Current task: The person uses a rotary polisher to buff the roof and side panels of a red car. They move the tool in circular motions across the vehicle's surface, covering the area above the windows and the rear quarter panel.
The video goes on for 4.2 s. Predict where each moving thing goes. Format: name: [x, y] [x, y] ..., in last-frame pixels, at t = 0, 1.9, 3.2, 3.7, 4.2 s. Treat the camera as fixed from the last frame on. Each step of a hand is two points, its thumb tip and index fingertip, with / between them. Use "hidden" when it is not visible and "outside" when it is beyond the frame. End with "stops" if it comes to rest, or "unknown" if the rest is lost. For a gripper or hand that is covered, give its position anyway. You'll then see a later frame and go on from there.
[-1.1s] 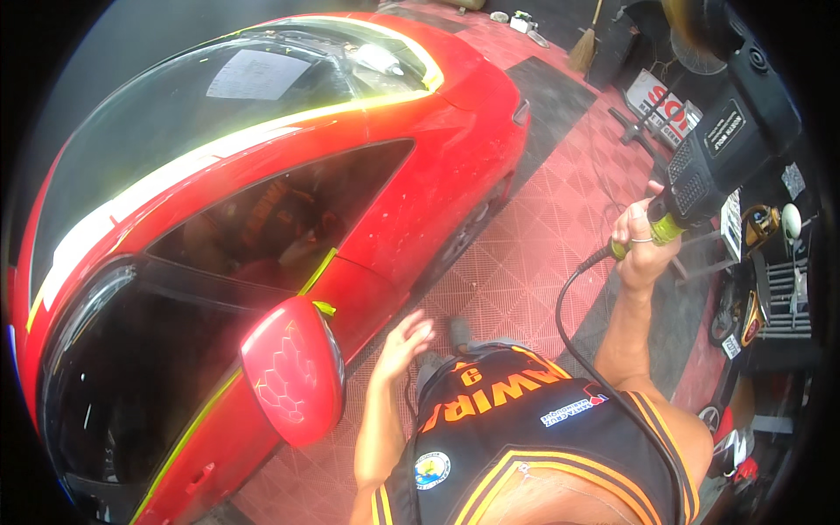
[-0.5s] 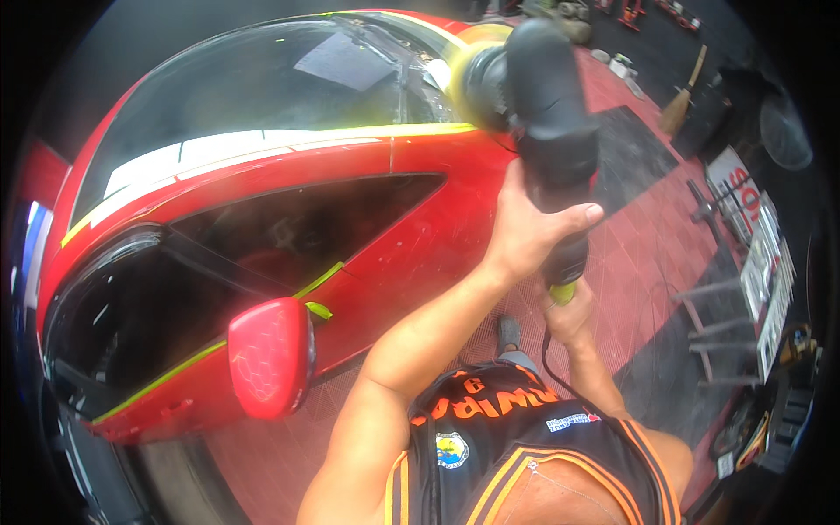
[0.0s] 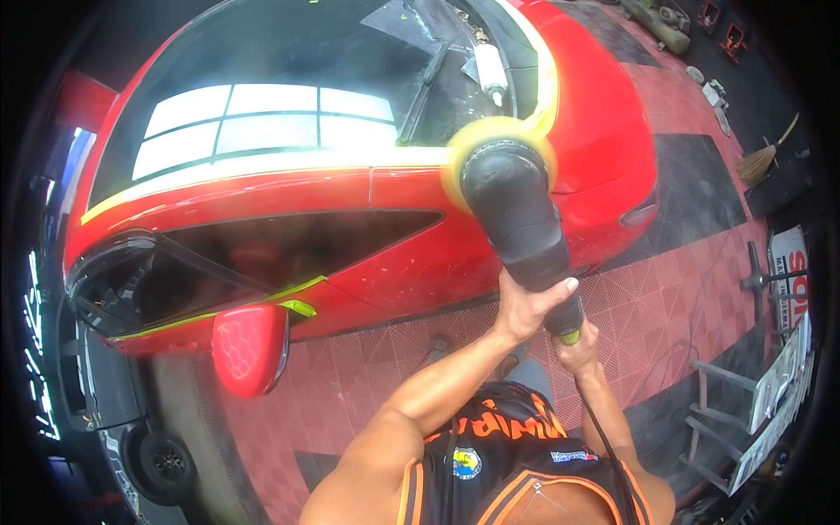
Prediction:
black rotary polisher with yellow pad: [522, 234] [451, 235] [481, 223] [468, 251] [520, 241]
left hand: [572, 284]/[557, 254] [509, 275]/[493, 246] [526, 268]/[506, 231] [508, 268]/[492, 244] [551, 250]/[529, 233]
right hand: [550, 331]/[560, 313] [512, 329]/[518, 307] [533, 350]/[537, 322] [534, 370]/[540, 348] [571, 360]/[573, 339]

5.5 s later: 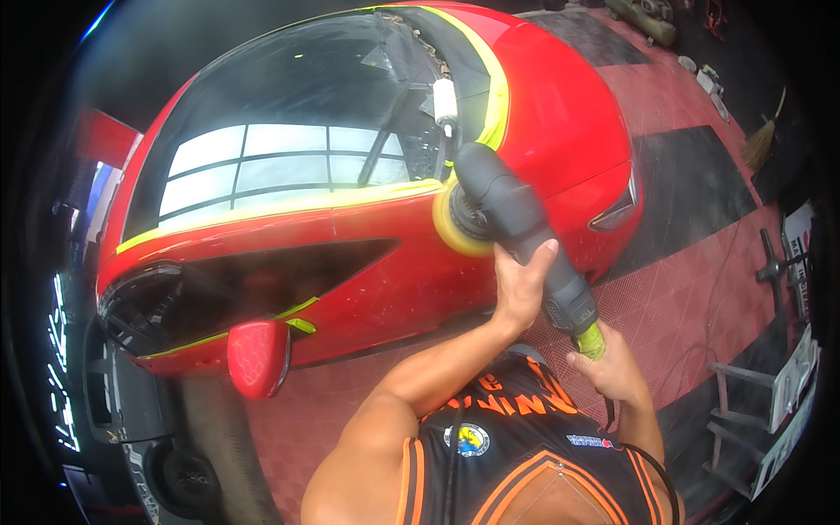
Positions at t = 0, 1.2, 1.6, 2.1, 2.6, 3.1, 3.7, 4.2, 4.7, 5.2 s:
black rotary polisher with yellow pad: [518, 230] [444, 247] [513, 228] [482, 228] [446, 236] [517, 243] [476, 238] [459, 249] [527, 259] [500, 257]
left hand: [551, 242]/[526, 222] [461, 252]/[457, 242] [538, 234]/[518, 217] [510, 252]/[484, 224] [479, 257]/[466, 244] [542, 277]/[530, 252] [500, 279]/[491, 246] [486, 284]/[477, 254] [532, 314]/[528, 271] [493, 324]/[495, 281]
right hand: [568, 359]/[574, 332] [516, 362]/[524, 330] [552, 349]/[562, 327] [542, 338]/[544, 313] [520, 341]/[524, 306] [551, 355]/[555, 343] [526, 331]/[523, 319] [520, 328]/[515, 308] [533, 345]/[533, 330] [492, 331]/[495, 316]

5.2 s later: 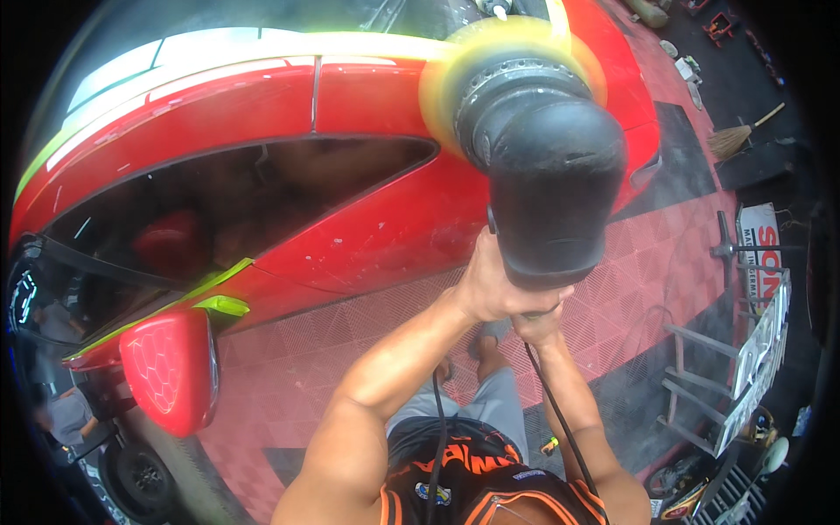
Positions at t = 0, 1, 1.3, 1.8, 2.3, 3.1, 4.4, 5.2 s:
black rotary polisher with yellow pad: [549, 197] [480, 270] [459, 284] [568, 247] [538, 242] [523, 244] [551, 253] [611, 235]
left hand: [562, 300]/[568, 235] [546, 316]/[526, 268] [535, 317]/[514, 274] [613, 291]/[598, 262] [590, 286]/[575, 263] [580, 288]/[566, 259] [603, 286]/[586, 265] [650, 271]/[631, 242]
right hand: [509, 295]/[518, 276] [524, 347]/[527, 322] [518, 355]/[521, 326] [558, 353]/[558, 342] [535, 354]/[533, 341] [533, 362]/[533, 341] [566, 360]/[567, 341] [586, 343]/[586, 337]

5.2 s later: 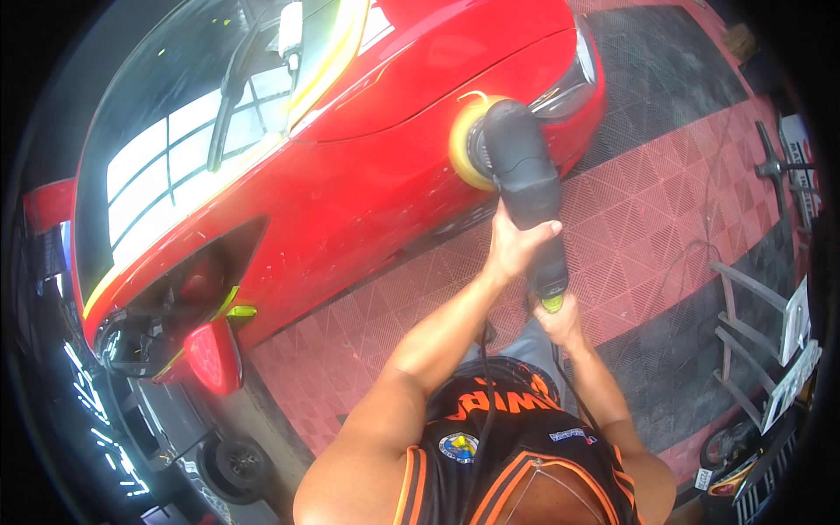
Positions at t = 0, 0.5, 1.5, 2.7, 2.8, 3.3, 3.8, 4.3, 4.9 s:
black rotary polisher with yellow pad: [528, 188] [398, 267] [465, 235] [305, 418] [293, 440] hidden hidden hidden hidden
left hand: [558, 226]/[537, 193] [426, 295]/[426, 266] [496, 282]/[490, 249] outside outside [373, 524]/[435, 511] [235, 477]/[236, 480] [362, 406]/[363, 407] [381, 339]/[380, 333]
right hand: [536, 305]/[539, 298] [474, 339]/[476, 314] [527, 330]/[526, 310] [425, 417]/[469, 404] [420, 421]/[463, 408] [587, 513]/outside unknown

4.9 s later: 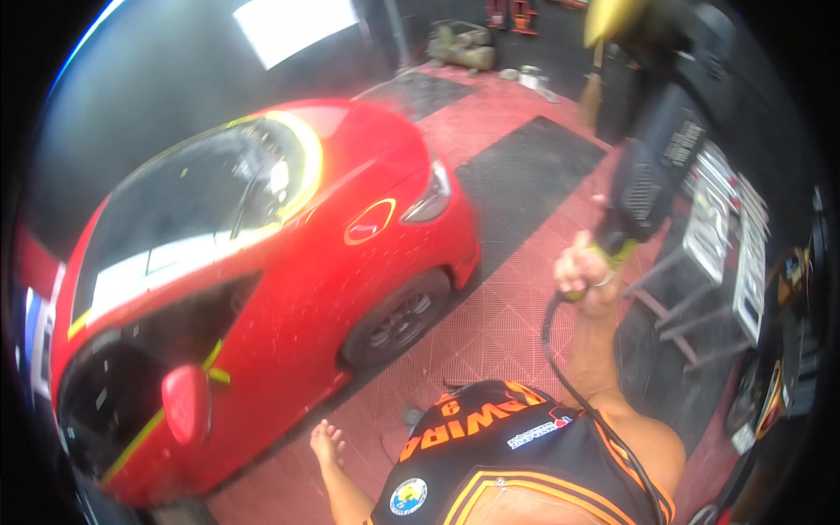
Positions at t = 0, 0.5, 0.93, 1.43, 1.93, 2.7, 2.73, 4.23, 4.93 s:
black rotary polisher with yellow pad: [667, 144] [521, 153] [522, 219] [516, 259] [523, 296] [488, 339] [487, 338] [512, 337] [512, 337]
left hand: [325, 422]/[325, 424] [508, 265]/[524, 199] [518, 234]/[530, 233] [529, 248]/[533, 246] [535, 322]/[529, 312] [493, 353]/[486, 347] [493, 350]/[486, 345] [540, 339]/[544, 338] [646, 461]/[657, 469]
right hand: [584, 254]/[596, 196] [518, 322]/[517, 321] [520, 324]/[493, 309] [476, 417]/[482, 418] [484, 438]/[490, 440] [497, 446]/[516, 450] [499, 445]/[519, 449] [467, 434]/[475, 437] [500, 443]/[506, 448]

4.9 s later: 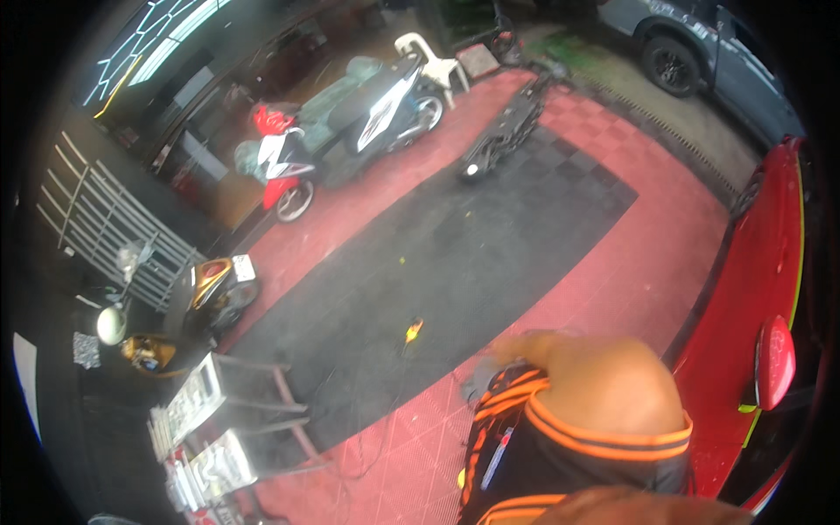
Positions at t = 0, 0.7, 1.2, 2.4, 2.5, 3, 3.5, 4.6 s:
left hand: [360, 400]/[347, 381] [325, 469]/[297, 437] outside [368, 501]/[383, 480] [389, 444]/[420, 429] [420, 435]/[451, 423] [424, 443]/[449, 436] [420, 434]/[445, 428]
right hand: [485, 377]/[479, 370] [402, 293]/[394, 260] [283, 251]/[256, 232] outside outside outside outside outside

